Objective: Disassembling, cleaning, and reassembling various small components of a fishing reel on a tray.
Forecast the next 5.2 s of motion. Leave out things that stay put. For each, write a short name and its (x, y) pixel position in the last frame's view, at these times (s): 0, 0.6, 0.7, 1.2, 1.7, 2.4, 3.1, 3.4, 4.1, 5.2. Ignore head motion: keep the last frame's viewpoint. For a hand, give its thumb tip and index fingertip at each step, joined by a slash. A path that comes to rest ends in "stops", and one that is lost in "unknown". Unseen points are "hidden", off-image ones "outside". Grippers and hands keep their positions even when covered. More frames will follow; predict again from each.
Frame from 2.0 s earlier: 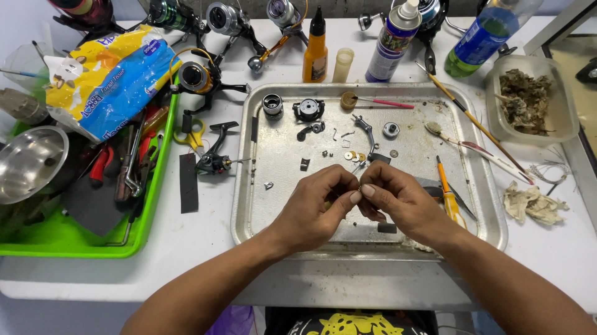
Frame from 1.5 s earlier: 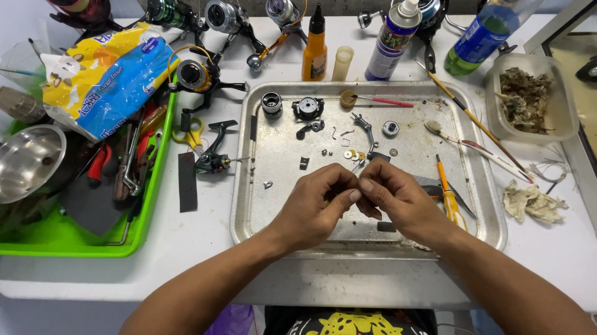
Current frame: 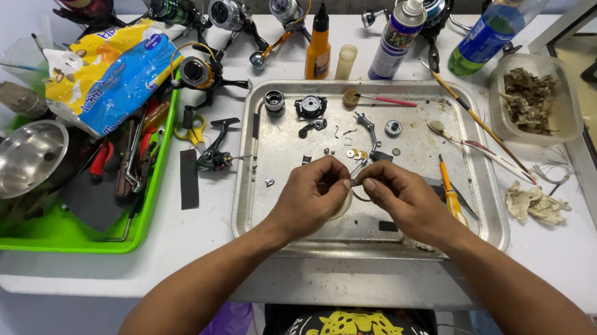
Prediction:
small silver reel part: (354, 182) hidden hidden hidden hidden (355, 196) hidden hidden hidden hidden
left hand: (347, 184)/(348, 187) (352, 197)/(355, 201) (352, 199)/(355, 203) (355, 204)/(355, 210) (354, 205)/(358, 210) (351, 191)/(349, 196) (358, 205)/(355, 209) (357, 204)/(354, 209) (357, 208)/(358, 217) (350, 191)/(354, 215)
right hand: (367, 178)/(352, 178) (359, 211)/(359, 204) (359, 210)/(358, 209) (359, 214)/(360, 222) (360, 216)/(363, 224) (383, 191)/(364, 193) (359, 219)/(360, 220) (359, 218)/(360, 222) (360, 222)/(361, 227) (360, 215)/(366, 220)

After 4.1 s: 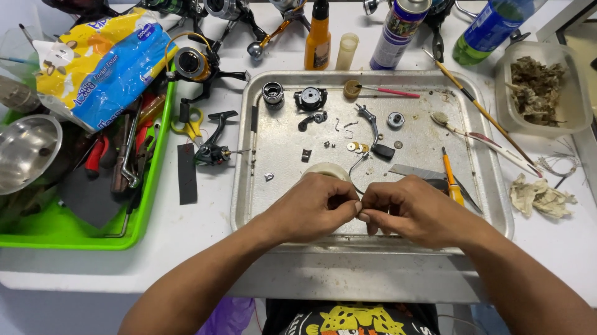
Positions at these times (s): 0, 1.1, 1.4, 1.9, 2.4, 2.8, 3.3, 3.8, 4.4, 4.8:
left hand: (358, 203)/(359, 213) (352, 186)/(355, 210) (351, 185)/(358, 208) (352, 186)/(357, 209) (354, 179)/(351, 206) (357, 178)/(353, 207) (362, 181)/(351, 211) (361, 176)/(355, 207) (358, 174)/(351, 207) (354, 171)/(349, 205)
right hand: (361, 218)/(363, 223) (362, 211)/(367, 215) (363, 208)/(370, 215) (358, 209)/(365, 214) (360, 208)/(364, 212) (360, 207)/(362, 215) (355, 209)/(360, 215) (356, 207)/(361, 211) (355, 205)/(358, 211) (354, 200)/(359, 207)

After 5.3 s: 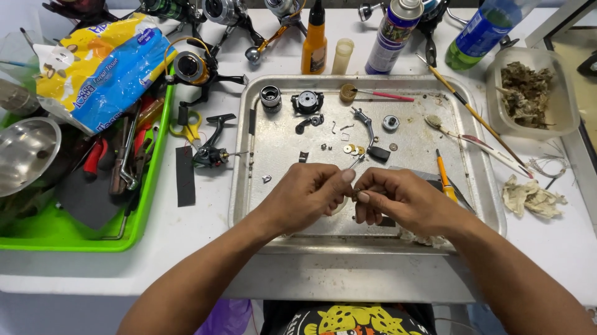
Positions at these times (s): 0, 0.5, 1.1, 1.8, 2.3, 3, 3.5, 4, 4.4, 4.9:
left hand: (352, 172)/(347, 201) (347, 189)/(348, 195) (351, 201)/(353, 205) (354, 200)/(352, 208) (356, 202)/(355, 209) (349, 188)/(349, 192) (353, 196)/(351, 201) (354, 194)/(353, 200) (353, 198)/(352, 203) (354, 199)/(352, 204)
right hand: (359, 197)/(354, 205) (373, 180)/(359, 186) (355, 211)/(356, 210) (354, 212)/(357, 215) (356, 209)/(359, 214) (362, 201)/(354, 189) (353, 208)/(352, 207) (358, 205)/(356, 209) (354, 207)/(356, 212) (358, 210)/(360, 217)

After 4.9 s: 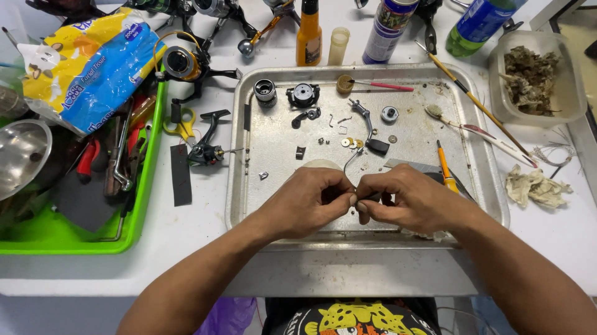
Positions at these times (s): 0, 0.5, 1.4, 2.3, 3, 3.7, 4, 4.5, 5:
small silver reel part: hidden hidden (357, 198) (351, 173) (349, 167) hidden hidden hidden hidden
small dark sandpaper piece: hidden hidden (365, 195) hidden (359, 163) (359, 167) (362, 173) (364, 186) (368, 184)
left hand: (352, 195)/(351, 200) (352, 196)/(351, 202) (355, 193)/(356, 200) (345, 175)/(349, 181) (346, 170)/(347, 173) (358, 181)/(360, 181) (358, 184)/(360, 187) (359, 194)/(361, 196) (364, 204)/(367, 207)
right hand: (356, 206)/(359, 213) (358, 208)/(360, 219) (360, 199)/(361, 210) (379, 160)/(356, 153) (366, 166)/(364, 163) (363, 172)/(359, 182) (363, 181)/(356, 185) (370, 189)/(367, 208) (372, 190)/(366, 213)

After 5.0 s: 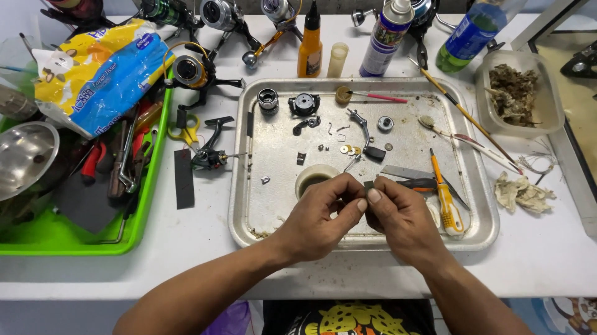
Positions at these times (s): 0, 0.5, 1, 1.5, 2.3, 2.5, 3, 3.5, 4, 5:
small dark sandpaper piece: (368, 186) (375, 143) (371, 158) (368, 154) (366, 163) (367, 160) (366, 158) (366, 161) (367, 164) (372, 151)
left hand: (366, 203)/(368, 207) (370, 151)/(374, 158) (364, 167)/(366, 171) (366, 170)/(366, 175) (363, 170)/(363, 174) (362, 171)/(363, 176) (363, 175)/(363, 180) (360, 173)/(362, 176) (360, 172)/(362, 176) (355, 169)/(357, 173)
right hand: (372, 192)/(366, 214) (376, 144)/(376, 164) (372, 161)/(366, 173) (372, 157)/(365, 177) (367, 163)/(361, 177) (368, 161)/(363, 178) (368, 157)/(365, 181) (367, 160)/(364, 180) (365, 165)/(364, 181) (377, 159)/(371, 175)

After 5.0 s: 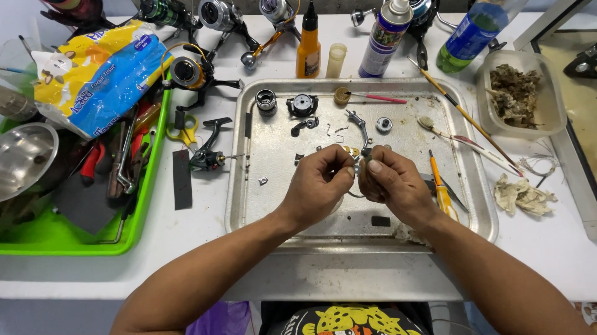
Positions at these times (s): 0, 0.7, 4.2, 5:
small silver reel part: hidden (358, 160) hidden (371, 164)
left hand: (350, 171)/(352, 175) (355, 177)/(355, 181) (485, 250)/(475, 184) (364, 166)/(364, 165)
right hand: (372, 162)/(366, 177) (361, 169)/(359, 186) outside/(501, 14) (376, 159)/(370, 175)

